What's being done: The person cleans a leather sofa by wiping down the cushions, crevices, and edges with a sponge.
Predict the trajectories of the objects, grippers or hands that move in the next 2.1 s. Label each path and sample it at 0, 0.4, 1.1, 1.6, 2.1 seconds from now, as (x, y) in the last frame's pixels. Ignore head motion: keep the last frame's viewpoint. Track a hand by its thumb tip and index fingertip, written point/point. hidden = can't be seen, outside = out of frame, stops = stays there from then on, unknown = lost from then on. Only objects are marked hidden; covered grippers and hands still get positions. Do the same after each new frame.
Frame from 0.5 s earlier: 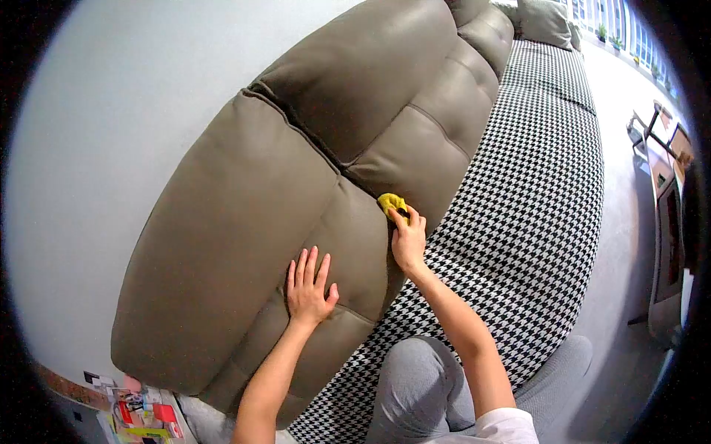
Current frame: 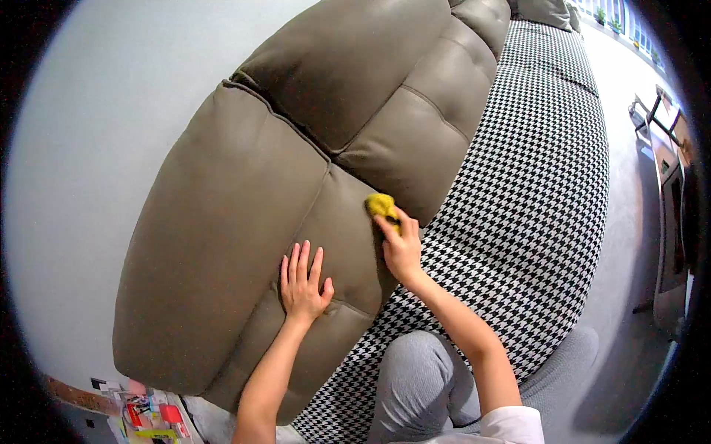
yellow sponge: (382, 208) (385, 224) (422, 222) (389, 248) (330, 231)
right hand: (385, 238)/(375, 221) (395, 256)/(386, 242) (418, 252)/(414, 227) (395, 281)/(382, 262) (341, 263)/(323, 244)

